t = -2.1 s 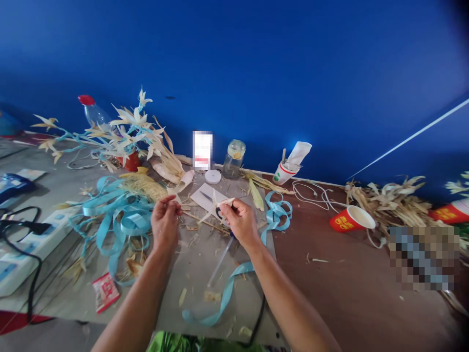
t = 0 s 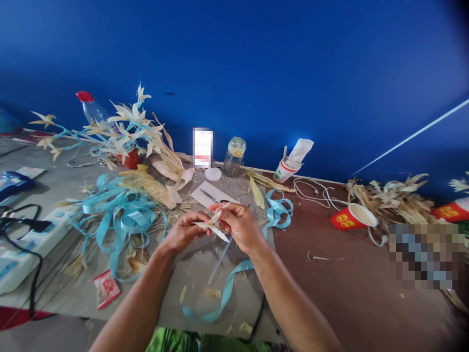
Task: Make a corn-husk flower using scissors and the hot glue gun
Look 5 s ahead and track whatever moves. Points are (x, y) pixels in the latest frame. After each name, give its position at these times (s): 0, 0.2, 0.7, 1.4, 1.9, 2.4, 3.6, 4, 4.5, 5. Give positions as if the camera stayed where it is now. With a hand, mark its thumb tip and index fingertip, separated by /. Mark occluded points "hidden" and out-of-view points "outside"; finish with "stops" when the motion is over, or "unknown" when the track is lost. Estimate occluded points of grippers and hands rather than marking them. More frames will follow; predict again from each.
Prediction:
blue hot glue gun: (235, 231) (235, 231) (235, 231) (235, 231) (235, 231) (239, 228) (245, 217) (242, 215) (240, 218) (239, 217)
small corn-husk flower: (212, 226) (212, 222) (214, 219) (213, 219) (206, 206) (206, 204) (207, 205) (208, 208) stops
pale corn-husk petal: (215, 217) (215, 215) (213, 213) (219, 212) (212, 199) (210, 196) (211, 198) hidden hidden hidden
left hand: (207, 229)/(209, 225) (206, 225)/(208, 222) (209, 226)/(210, 223) (207, 225)/(206, 221) (202, 214)/(201, 211) (201, 211)/(200, 208) (199, 212)/(198, 210) (201, 216)/(200, 213) stops
right hand: (216, 209)/(211, 211) (216, 210)/(212, 210) (216, 209)/(212, 209) (236, 198)/(236, 193) (242, 220)/(241, 211) (245, 238)/(247, 228) (254, 223)/(241, 224) (249, 229)/(238, 230) (242, 233)/(238, 236) (241, 233)/(241, 240)

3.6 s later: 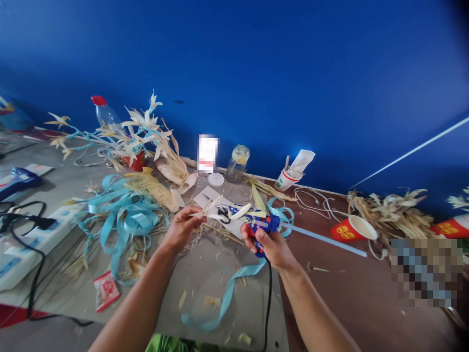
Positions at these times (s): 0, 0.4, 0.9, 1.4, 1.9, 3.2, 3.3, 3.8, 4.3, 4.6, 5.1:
blue hot glue gun: (258, 224) (252, 224) (248, 226) (248, 225) (247, 226) (249, 227) (249, 226) (249, 227) (250, 226) stops
right hand: (258, 230)/(245, 231) (252, 236)/(240, 237) (245, 239)/(240, 243) (244, 240)/(243, 247) stops

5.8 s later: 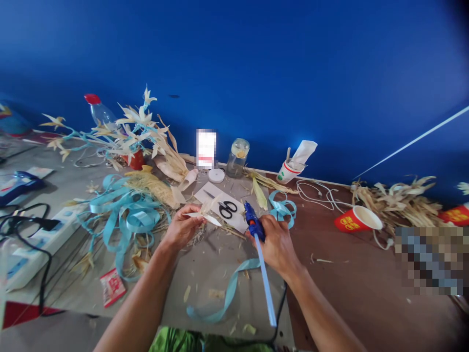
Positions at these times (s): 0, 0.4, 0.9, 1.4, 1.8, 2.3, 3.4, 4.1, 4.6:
blue hot glue gun: (254, 224) (246, 231) (255, 237) stops
small corn-husk flower: (204, 212) (205, 212) (211, 213) (213, 213) (215, 212) (217, 211) (220, 216) (209, 201) (208, 202)
left hand: (203, 217)/(200, 213) (203, 217)/(201, 213) (206, 219)/(204, 216) (211, 218)/(209, 217) (210, 216)/(208, 213) (211, 218)/(209, 213) (213, 221)/(211, 217) (209, 213)/(207, 210) (207, 213)/(206, 208)
right hand: (252, 230)/(256, 227) (251, 240)/(252, 228) (213, 218)/(208, 216) (215, 220)/(209, 219) (223, 215)/(218, 206) (241, 198)/(226, 206) (236, 204)/(238, 208) (227, 213)/(227, 209) (229, 211)/(231, 207)

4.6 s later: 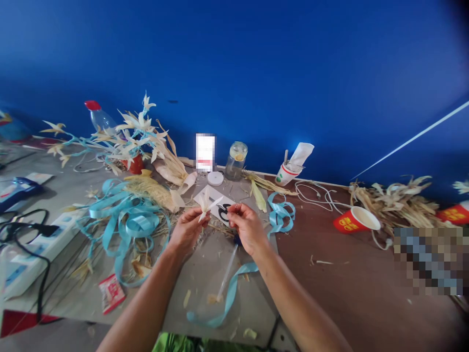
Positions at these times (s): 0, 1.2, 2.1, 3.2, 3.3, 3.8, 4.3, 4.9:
small corn-husk flower: (207, 205) (202, 204) (177, 194) hidden hidden hidden hidden hidden
left hand: (206, 216)/(205, 212) (201, 211)/(204, 213) (182, 202)/(180, 205) (197, 212)/(200, 211) (196, 213)/(200, 211) (196, 212)/(199, 210) stops
right hand: (228, 214)/(230, 210) (247, 189)/(246, 192) (204, 215)/(204, 216) (225, 218)/(229, 221) (226, 218)/(228, 220) (227, 217)/(229, 220) (233, 214)/(234, 218) (230, 217)/(232, 220)

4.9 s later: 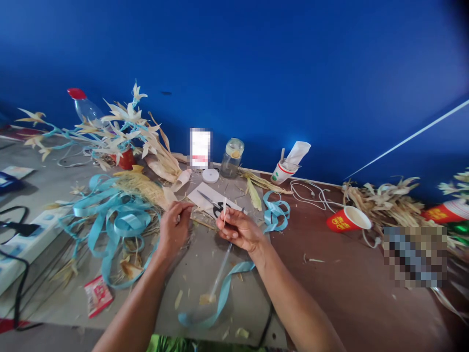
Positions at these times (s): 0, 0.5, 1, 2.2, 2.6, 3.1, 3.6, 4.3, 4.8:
black-handled scissors: (214, 204) (214, 204) (214, 204) (214, 206) (219, 200) (222, 209) (206, 224) stops
narrow corn-husk strip: (224, 208) (210, 216) (212, 218) (204, 207) stops
left hand: (190, 208)/(195, 207) (210, 223)/(211, 224) (215, 222)/(216, 225) (207, 214)/(202, 220) (205, 213)/(202, 218) (202, 212)/(200, 216) (202, 212)/(202, 217) stops
right hand: (225, 217)/(226, 220) (212, 226)/(211, 228) (215, 217)/(215, 220) (220, 210)/(219, 205) (224, 205)/(221, 200) (219, 220)/(217, 208) (203, 236)/(203, 223) stops

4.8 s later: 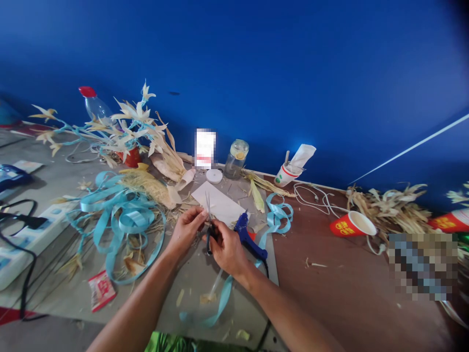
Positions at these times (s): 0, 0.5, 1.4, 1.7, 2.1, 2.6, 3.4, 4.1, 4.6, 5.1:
black-handled scissors: (209, 224) (208, 226) (208, 225) (209, 224) (210, 224) (209, 224) (237, 207) (239, 209) (234, 213) (219, 226)
narrow corn-husk strip: (206, 207) (202, 204) (204, 206) (205, 207) (206, 209) (206, 210) (219, 216) (215, 216) (211, 217) (199, 209)
left hand: (207, 213)/(207, 217) (202, 209)/(202, 216) (204, 211)/(204, 218) (206, 213)/(204, 220) (206, 213)/(205, 221) (206, 214)/(204, 221) (216, 223)/(216, 227) (213, 217)/(213, 218) (217, 220)/(213, 221) (202, 209)/(199, 213)
right hand: (209, 237)/(206, 224) (206, 242)/(205, 226) (208, 241)/(207, 226) (208, 239)/(207, 225) (209, 238)/(207, 224) (210, 239)/(207, 225) (224, 218)/(233, 203) (228, 216)/(235, 205) (222, 220)/(231, 209) (210, 239)/(215, 221)

